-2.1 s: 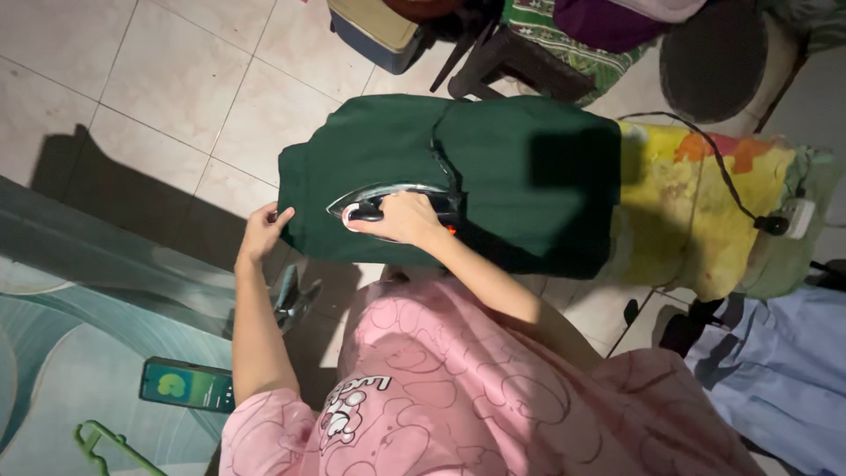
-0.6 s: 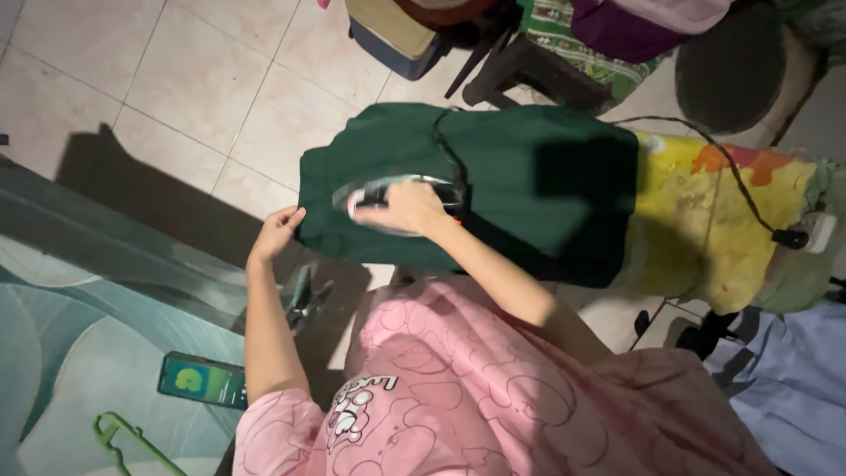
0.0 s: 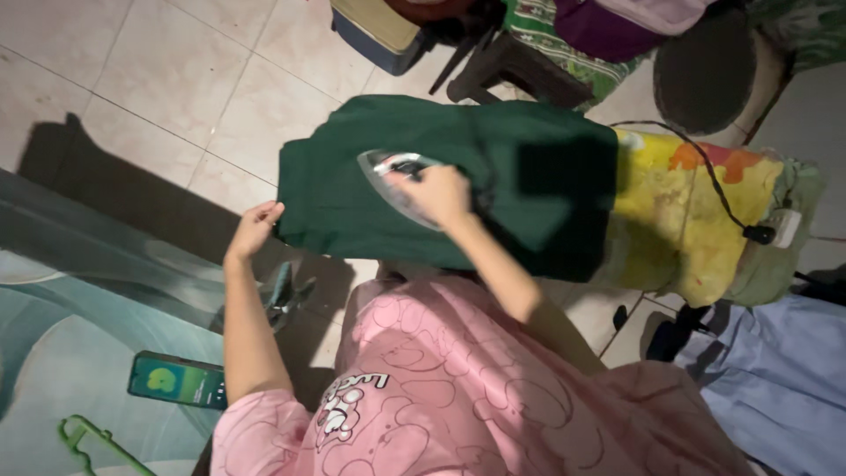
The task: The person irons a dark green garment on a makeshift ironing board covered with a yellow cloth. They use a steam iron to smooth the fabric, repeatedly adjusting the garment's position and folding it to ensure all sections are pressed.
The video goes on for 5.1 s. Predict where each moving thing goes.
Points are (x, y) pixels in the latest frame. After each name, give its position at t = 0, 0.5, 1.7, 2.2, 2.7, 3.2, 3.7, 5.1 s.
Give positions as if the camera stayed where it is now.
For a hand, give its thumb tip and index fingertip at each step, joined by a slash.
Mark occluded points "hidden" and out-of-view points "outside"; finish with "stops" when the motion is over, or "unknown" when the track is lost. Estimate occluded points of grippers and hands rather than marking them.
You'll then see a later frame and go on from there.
dark green pleated skirt: (456, 178) (428, 183) (432, 177) (433, 179) (442, 187) (469, 201) (470, 187) (447, 196)
black and silver clothes iron: (412, 188) (596, 219) (587, 206) (692, 219) (712, 228) stops
left hand: (282, 206)/(286, 213) (263, 200)/(267, 203) (267, 178)/(271, 183) (266, 162)/(275, 168) (286, 208)/(293, 214) (266, 168)/(286, 170) (385, 116)/(365, 103) (275, 202)/(282, 198)
right hand: (387, 182)/(419, 193) (592, 205)/(598, 206) (569, 173)/(579, 206) (691, 183)/(697, 192) (578, 164)/(601, 168) (632, 279)/(631, 267) (580, 245)/(590, 239) (596, 228)/(604, 211)

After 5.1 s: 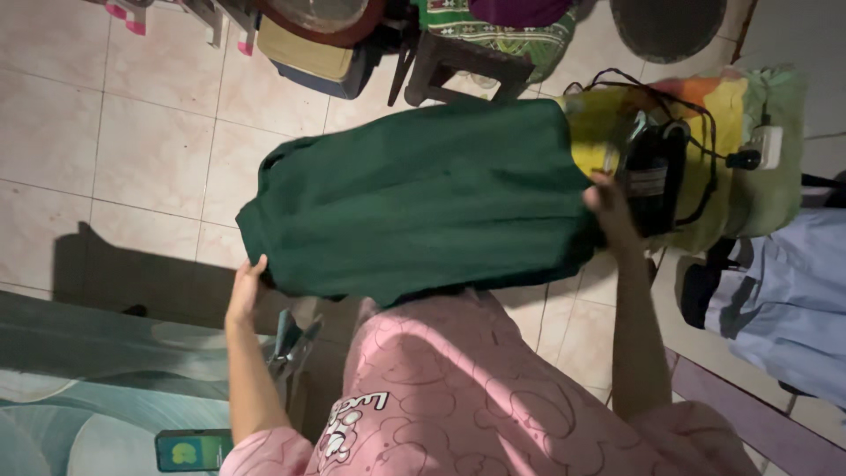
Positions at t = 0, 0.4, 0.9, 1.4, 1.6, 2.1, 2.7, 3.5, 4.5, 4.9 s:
left hand: (265, 254)/(273, 247) (278, 266)/(288, 262) (258, 248)/(261, 243) (257, 244)/(257, 237) (249, 239)/(249, 233) (241, 225)/(239, 216) (241, 223)/(243, 220) (258, 251)/(257, 243) (262, 242)/(261, 237) (259, 240)/(264, 237)
right hand: (584, 193)/(589, 172) (570, 258)/(580, 238) (571, 202)/(580, 176) (573, 195)/(577, 175) (571, 163)/(576, 143) (572, 186)/(575, 185) (554, 142)/(568, 134) (587, 209)/(600, 204) (577, 170)/(582, 163) (604, 163)/(621, 152)

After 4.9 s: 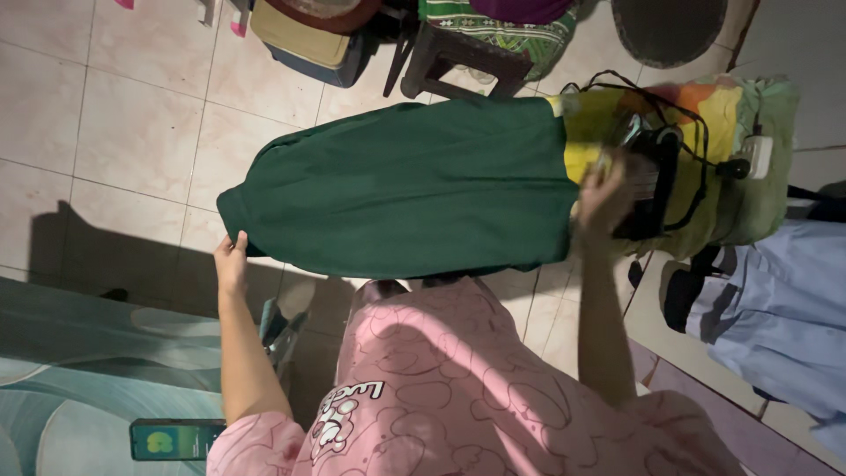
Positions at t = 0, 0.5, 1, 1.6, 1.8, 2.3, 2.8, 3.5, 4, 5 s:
black and silver clothes iron: (645, 178) (631, 195) (509, 218) (403, 212) (348, 212) (373, 189) (494, 164) (334, 185) (565, 156) (351, 235)
left hand: (243, 229)/(248, 226) (239, 227)/(244, 220) (231, 225)/(233, 219) (241, 225)/(246, 222) (247, 224)/(250, 220) (243, 222)/(249, 216) (240, 222)/(247, 214) (245, 222)/(251, 212) (257, 235)/(258, 227) (264, 233)/(265, 239)
right hand: (594, 167)/(610, 157) (658, 143)/(665, 151) (496, 226)/(521, 208) (389, 214)/(420, 196) (323, 211)/(357, 196) (359, 192)/(386, 176) (500, 163)/(509, 152) (308, 194)/(338, 178) (575, 126)/(591, 114) (339, 242)/(376, 223)

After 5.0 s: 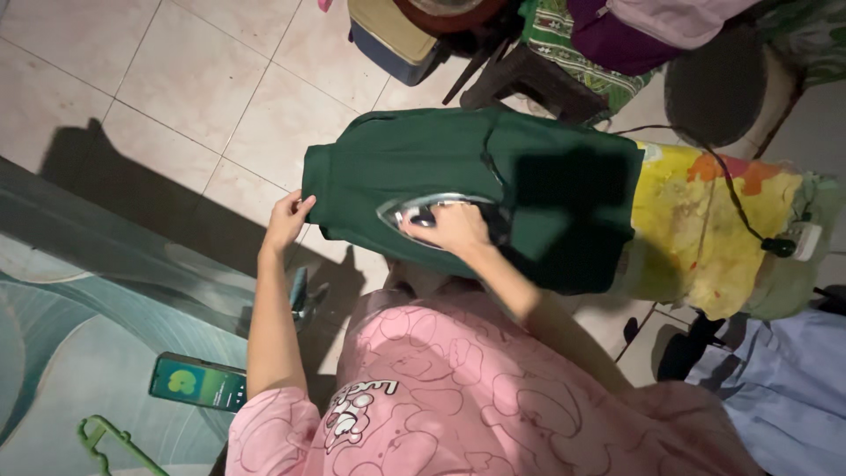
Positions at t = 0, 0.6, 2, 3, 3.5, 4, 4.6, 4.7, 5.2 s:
dark green pleated skirt: (469, 193) (457, 183) (462, 188) (469, 200) (459, 190) (445, 195) (456, 195) (463, 194) (478, 222)
black and silver clothes iron: (443, 222) (466, 217) (498, 198) (404, 207) (526, 191) (665, 234) (709, 243) stops
left hand: (312, 198)/(310, 205) (300, 198)/(302, 195) (303, 198)/(305, 206) (304, 200)/(307, 211) (301, 188)/(307, 193) (292, 156)/(290, 161) (308, 163)/(310, 158) (312, 175)/(316, 172) (325, 258)/(334, 255)
right hand: (403, 226)/(437, 216) (431, 208)/(459, 216) (479, 170)/(501, 187) (355, 205)/(381, 198) (522, 161)/(531, 186) (695, 193)/(693, 205) (579, 162)/(580, 160) (603, 180)/(598, 174) (640, 324)/(635, 315)

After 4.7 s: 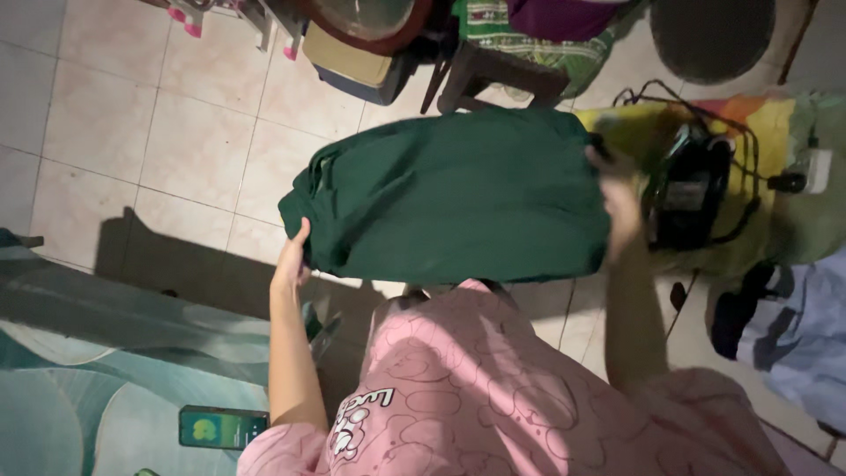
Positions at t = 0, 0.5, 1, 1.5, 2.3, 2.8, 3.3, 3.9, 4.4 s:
dark green pleated skirt: (449, 201) (472, 224) (453, 196) (509, 196) (456, 202) (449, 207) (445, 202) (458, 201) (448, 201)
left hand: (304, 219)/(311, 214) (332, 292)/(343, 288) (330, 230)/(329, 222) (402, 186)/(388, 194) (303, 247)/(301, 236) (297, 241)/(291, 233) (307, 248)/(301, 242) (296, 247)/(291, 235) (303, 240)/(299, 234)
right hand: (588, 151)/(584, 146) (672, 291)/(665, 281) (576, 202)/(600, 202) (738, 145)/(731, 155) (626, 227)/(623, 212) (603, 178)/(616, 178) (596, 272)/(625, 259) (656, 241)/(676, 219) (604, 225)/(608, 220)

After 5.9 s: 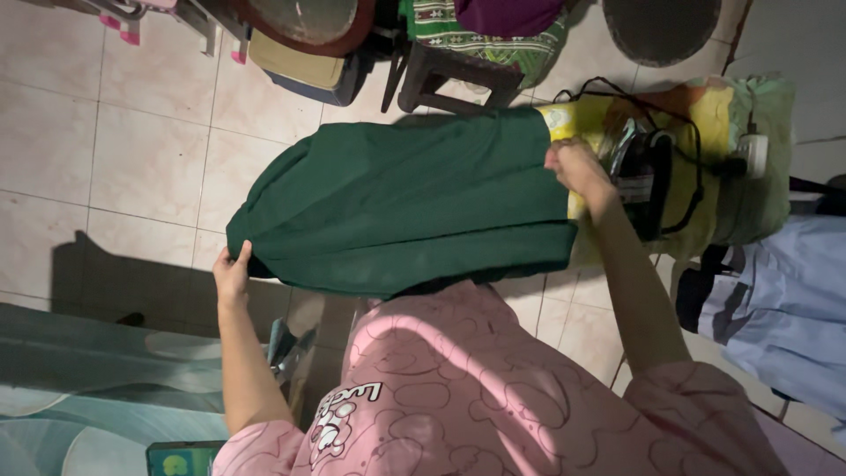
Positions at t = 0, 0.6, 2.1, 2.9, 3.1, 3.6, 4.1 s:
black and silver clothes iron: (641, 178) (641, 178) (310, 252) (467, 220) (380, 230) (426, 211) (487, 202)
left hand: (249, 239)/(247, 237) (249, 236)/(250, 240) (260, 251)/(261, 251) (245, 252)/(246, 250) stops
right hand: (554, 162)/(549, 164) (604, 178)/(608, 168) (281, 270)/(320, 247) (452, 224)/(471, 206) (356, 235)/(377, 218) (405, 213)/(430, 202) (470, 223)/(487, 205)

